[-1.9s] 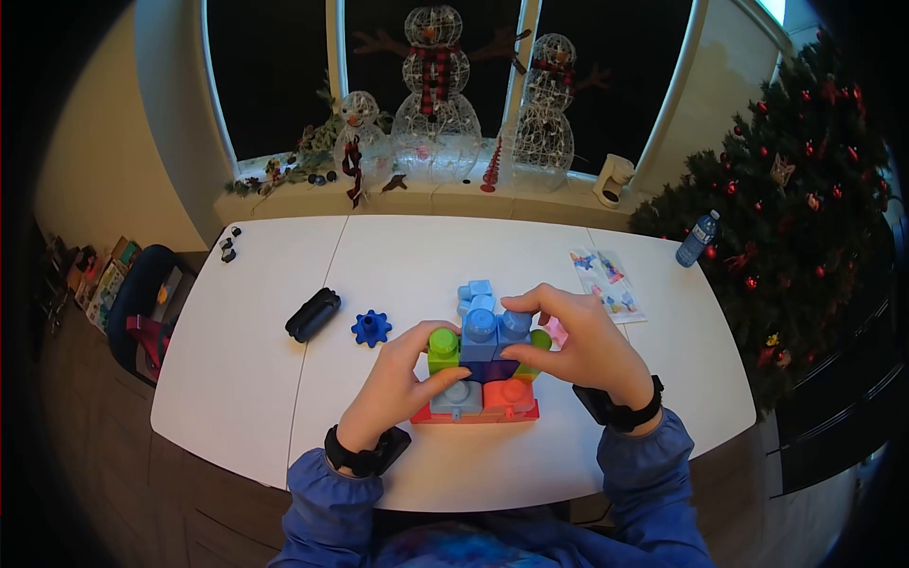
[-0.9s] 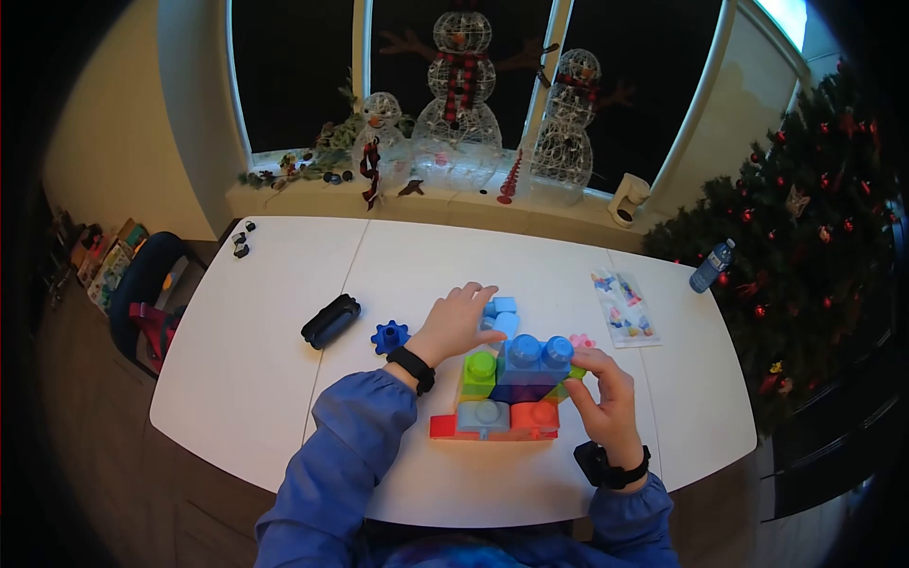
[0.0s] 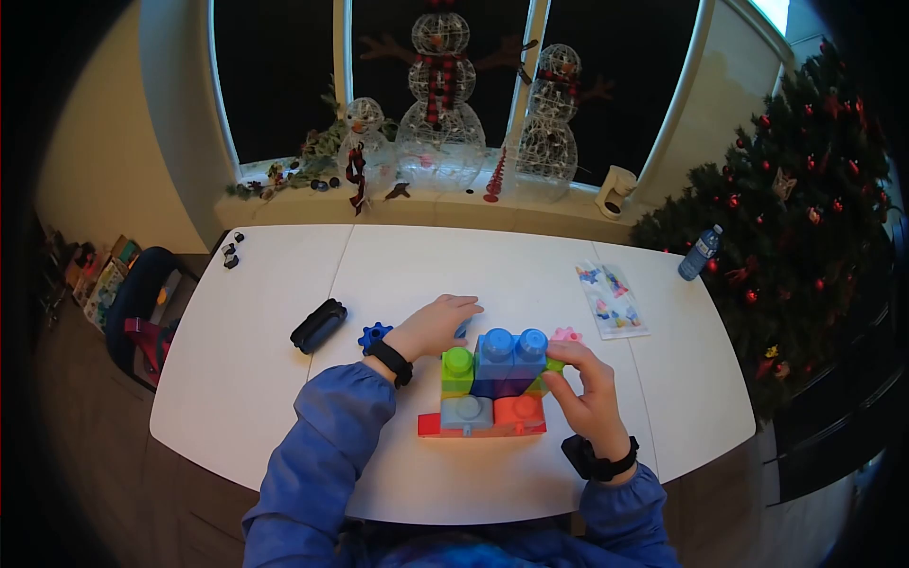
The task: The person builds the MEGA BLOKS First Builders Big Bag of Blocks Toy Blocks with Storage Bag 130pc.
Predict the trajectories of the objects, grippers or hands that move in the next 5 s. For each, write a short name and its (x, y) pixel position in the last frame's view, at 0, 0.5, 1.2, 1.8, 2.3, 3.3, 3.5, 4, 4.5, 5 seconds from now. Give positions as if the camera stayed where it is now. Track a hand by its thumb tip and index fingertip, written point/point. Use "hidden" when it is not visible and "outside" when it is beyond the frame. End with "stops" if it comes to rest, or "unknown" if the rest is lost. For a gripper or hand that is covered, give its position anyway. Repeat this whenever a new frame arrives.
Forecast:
light blue curved block: (463, 328) (433, 337) (522, 323) (519, 341) (514, 340) (514, 340) (514, 340) (514, 340) (514, 340) (508, 324)
light blue single-stud block: (486, 304) (486, 304) (486, 304) (486, 304) (486, 304) (487, 241) (531, 285) (530, 301) (519, 296) (518, 279)
left hand: (464, 347)/(480, 311) (437, 350)/(418, 324) (524, 357)/(538, 273) (495, 356)/(509, 313) (426, 291)/(426, 270) (486, 267)/(492, 219) (521, 312)/(555, 258) (540, 340)/(562, 271) (469, 418)/(452, 331) (467, 419)/(448, 350)
right hand: (543, 373)/(547, 349) (544, 374)/(545, 349) (538, 335)/(541, 275) (540, 356)/(536, 306) (551, 370)/(551, 335) (548, 372)/(547, 353) (548, 372)/(547, 353) (547, 373)/(547, 353) (548, 387)/(560, 337) (521, 410)/(541, 342)

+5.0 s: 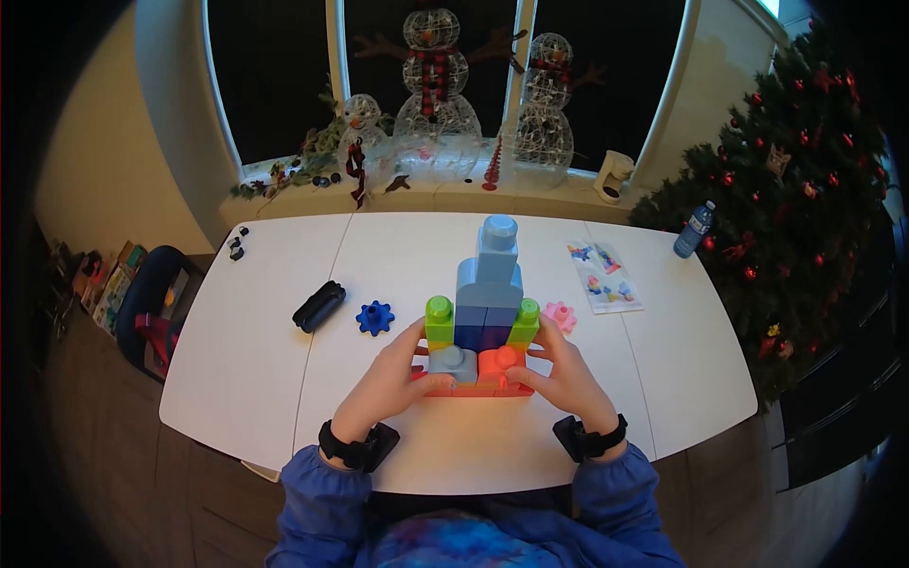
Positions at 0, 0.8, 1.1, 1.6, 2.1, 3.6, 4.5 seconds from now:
dark blue gear piece: (374, 317) (376, 316) (380, 302) (438, 376) (451, 370) stops
pink gear piece: (560, 317) (560, 317) (560, 317) (560, 317) (560, 317) (560, 317) (488, 370)
left hand: (453, 383)/(435, 318) (378, 320)/(367, 308) (381, 316)/(369, 302) (441, 407)/(424, 362) (454, 397)/(445, 361) (447, 358)/(433, 276) (467, 339)/(479, 312)
right hand: (505, 374)/(524, 308) (521, 308)/(520, 278) (520, 309)/(520, 278) (521, 308)/(520, 278) (523, 309)/(521, 279) (551, 293)/(552, 265) (508, 396)/(516, 384)

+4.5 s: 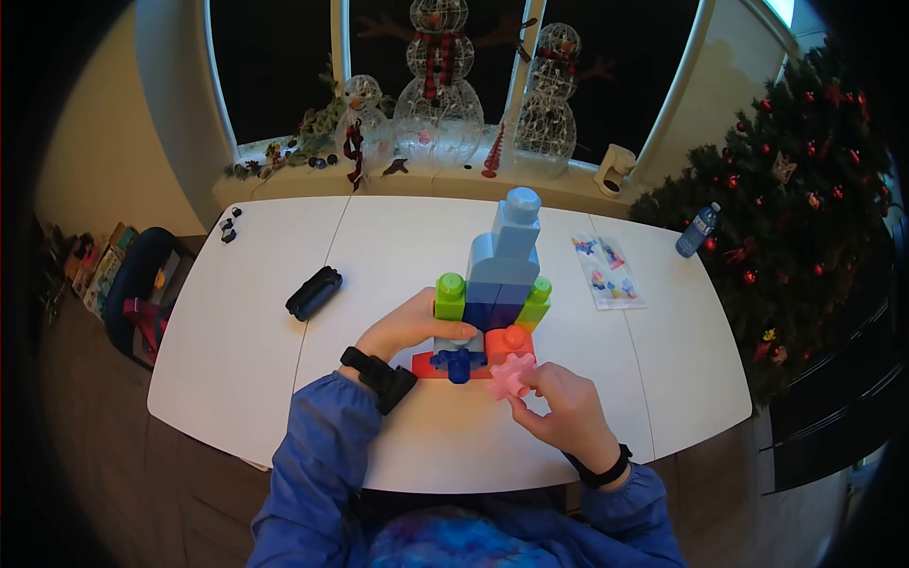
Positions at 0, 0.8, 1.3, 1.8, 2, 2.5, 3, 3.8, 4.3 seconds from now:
pink gear piece: (511, 376) (502, 367) (503, 368) (505, 370) (504, 369) (507, 371) (506, 368) (504, 355) (512, 358)
left hand: (474, 334)/(485, 305) (474, 334)/(484, 302) (473, 335)/(485, 298) (473, 332)/(485, 298) (473, 333)/(485, 296) (472, 329)/(483, 303) (474, 329)/(484, 301) (472, 322)/(483, 295) (382, 310)/(378, 267)
right hand: (515, 395)/(525, 383) (506, 389)/(516, 387) (506, 390)/(518, 388) (507, 387)/(517, 387) (508, 385)/(518, 387) (509, 387)/(519, 385) (510, 383)/(515, 380) (511, 371)/(516, 373) (627, 381)/(651, 355)

